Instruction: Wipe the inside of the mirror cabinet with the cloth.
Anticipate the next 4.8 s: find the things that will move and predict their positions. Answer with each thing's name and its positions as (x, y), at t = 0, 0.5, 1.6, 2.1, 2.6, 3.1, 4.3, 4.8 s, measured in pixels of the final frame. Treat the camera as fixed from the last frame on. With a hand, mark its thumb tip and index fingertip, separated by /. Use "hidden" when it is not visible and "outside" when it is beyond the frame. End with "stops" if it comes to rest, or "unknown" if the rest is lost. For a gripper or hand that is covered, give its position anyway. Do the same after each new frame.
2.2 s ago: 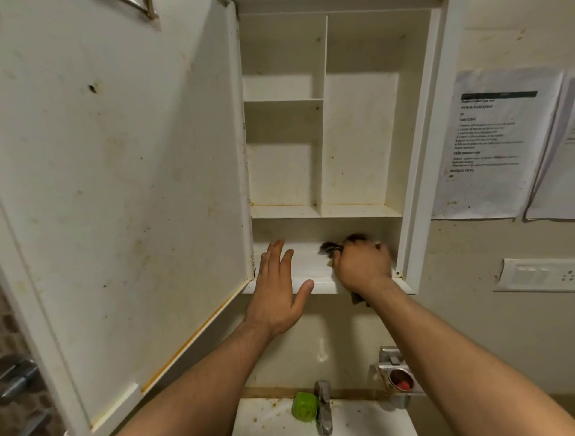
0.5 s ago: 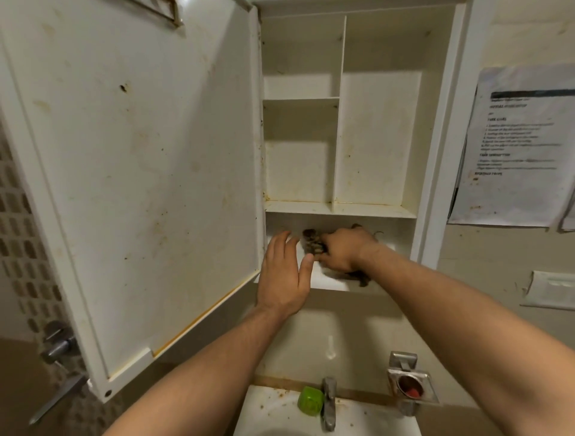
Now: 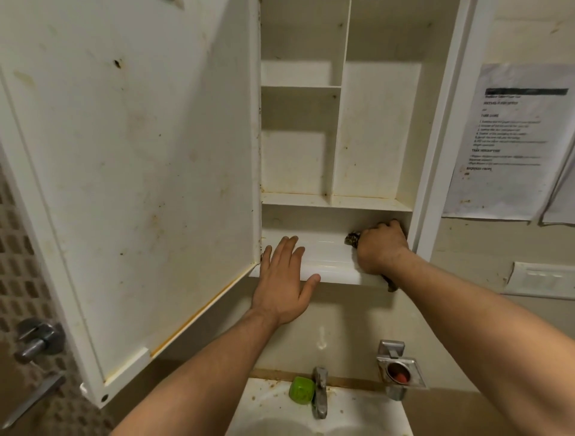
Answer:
dark checkered cloth: (358, 239) (365, 248) (372, 24) (389, 33) (366, 130) (396, 79) (398, 65) (404, 46)
left hand: (314, 272)/(301, 248) (331, 253)/(323, 223) (353, 88)/(351, 31) (356, 93)/(351, 32) (353, 106)/(348, 39) (351, 116)/(343, 59) (355, 111)/(341, 65) (353, 111)/(337, 65)
right hand: (364, 246)/(371, 252) (380, 220)/(375, 227) (347, 38)/(340, 36) (378, 41)/(379, 28) (349, 83)/(342, 74) (338, 102)/(344, 67) (377, 100)/(400, 61) (398, 83)/(412, 43)

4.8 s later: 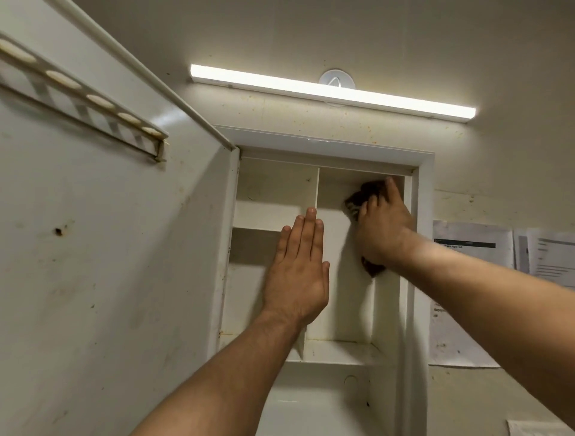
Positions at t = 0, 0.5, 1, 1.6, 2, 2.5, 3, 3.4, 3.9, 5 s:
dark checkered cloth: (363, 202) (380, 306) (353, 318) (331, 238) (326, 319) (313, 336) (328, 342) (327, 351) (310, 337) (381, 387)
left hand: (325, 256)/(309, 216) (325, 256)/(308, 217) (319, 282)/(307, 241) (310, 297)/(313, 245) (315, 297)/(313, 246) (309, 302)/(311, 250) (291, 299)/(312, 252) (290, 306)/(311, 259) (287, 311)/(310, 261) (292, 300)/(313, 257)
right hand: (362, 231)/(369, 200) (370, 305)/(380, 292) (356, 333)/(366, 334) (305, 268)/(305, 233) (320, 312)/(303, 295) (318, 345)/(309, 342) (335, 332)/(340, 336) (329, 337)/(314, 343) (317, 337)/(311, 335) (360, 341)/(360, 328)

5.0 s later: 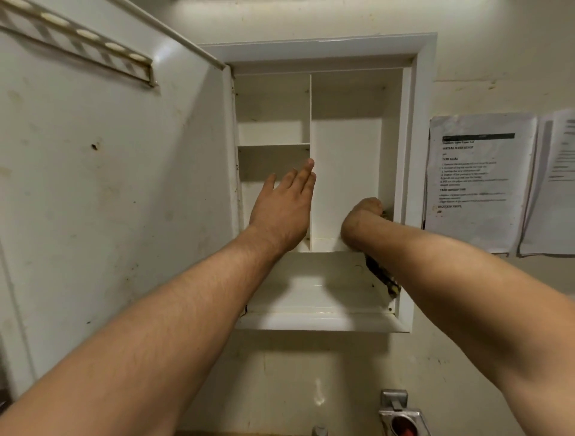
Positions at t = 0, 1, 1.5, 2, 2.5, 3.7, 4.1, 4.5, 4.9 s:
dark checkered cloth: (381, 270) (365, 219) (330, 217) (296, 135) (243, 115) (263, 140) (290, 129) (319, 214) (279, 199)
left hand: (295, 203)/(311, 165) (296, 211)/(311, 168) (289, 247)/(289, 211) (265, 184)/(261, 137) (257, 161)/(260, 153) (257, 166)/(258, 164) (264, 178)/(255, 133) (280, 256)/(285, 213) (285, 259)/(273, 255)
right hand: (363, 236)/(365, 227) (377, 208)/(373, 172) (331, 252)/(333, 195) (318, 160)/(289, 124) (251, 116)/(241, 118) (251, 135)/(253, 140) (296, 117)/(295, 95) (326, 172)/(324, 187) (309, 186)/(294, 165)

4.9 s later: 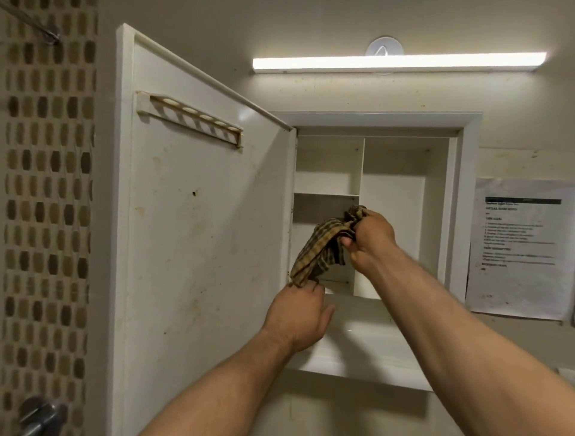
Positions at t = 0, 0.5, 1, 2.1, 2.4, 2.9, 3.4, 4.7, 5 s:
dark checkered cloth: (328, 243) (318, 242) (301, 217) (307, 218) (320, 217) (325, 217) (315, 210) (310, 260) (302, 230)
left hand: (330, 301)/(316, 295) (315, 278)/(313, 268) (300, 288)/(296, 261) (293, 278)/(297, 270) (296, 276)/(299, 267) (297, 279)/(300, 269) (297, 283)/(299, 278) stops
right hand: (357, 233)/(345, 213) (309, 251)/(319, 230) (299, 228)/(293, 204) (320, 236)/(299, 211) (328, 250)/(326, 222) (319, 246)/(327, 224) (297, 238)/(298, 220) (305, 271)/(297, 254) (296, 265)/(291, 240)

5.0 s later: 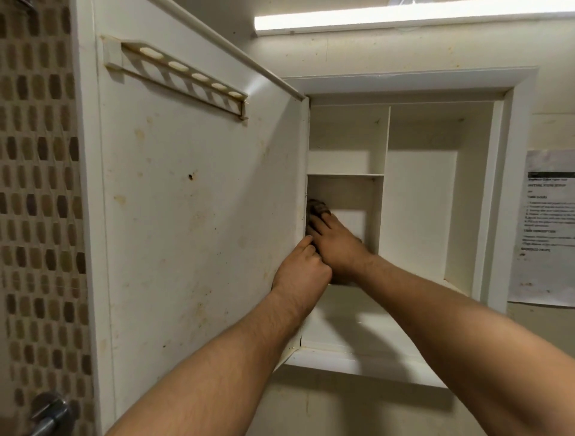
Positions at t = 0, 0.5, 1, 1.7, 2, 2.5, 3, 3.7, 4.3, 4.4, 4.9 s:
dark checkered cloth: (316, 216) (315, 205) (345, 274) (323, 282) (334, 291) (330, 304) (353, 299) (373, 326) (348, 234) (319, 226) (332, 257)
left hand: (311, 273)/(312, 268) (311, 272)/(312, 270) (301, 271)/(306, 271) (313, 251)/(312, 243) (313, 240)/(308, 232) (317, 244)/(311, 234) (324, 294)/(314, 289) (327, 344)/(328, 332) (325, 309)/(327, 306) (332, 302)/(330, 295) (322, 293)/(328, 280)
right hand: (310, 256)/(304, 227) (313, 242)/(305, 215) (324, 266)/(330, 269) (320, 269)/(321, 279) (332, 274)/(325, 260) (311, 273)/(313, 280) (345, 274)/(354, 260) (401, 315)/(393, 310) (343, 230)/(346, 211) (321, 216)/(322, 210) (339, 270)/(342, 270)

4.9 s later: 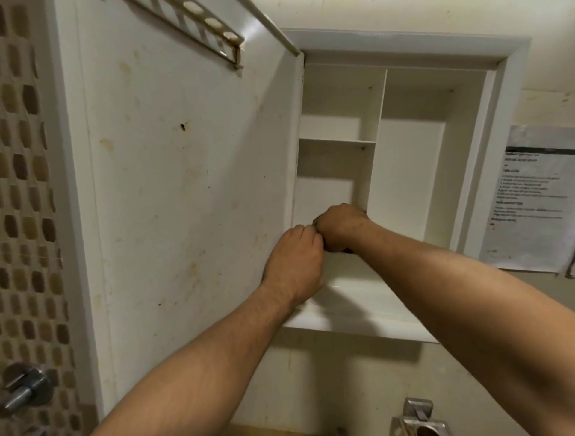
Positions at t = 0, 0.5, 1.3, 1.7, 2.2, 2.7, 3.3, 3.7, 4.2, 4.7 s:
dark checkered cloth: (319, 225) (310, 229) (385, 242) (321, 239) (306, 239) (304, 236) (413, 270) (402, 290) (359, 291) (390, 304)
left hand: (310, 258)/(316, 246) (303, 263)/(308, 244) (323, 288)/(330, 277) (322, 274)/(324, 267) (316, 277)/(320, 272) (318, 275)/(321, 264) (319, 304)/(329, 288) (342, 333)/(336, 302) (338, 349)/(333, 302) (336, 352)/(331, 302)
right hand: (326, 237)/(329, 237) (329, 255)/(329, 251) (393, 256)/(397, 250) (331, 237)/(334, 231) (317, 241)/(316, 237) (315, 237)/(298, 228) (456, 278)/(426, 255) (428, 298)/(406, 271) (374, 295)/(377, 300) (391, 307)/(405, 313)

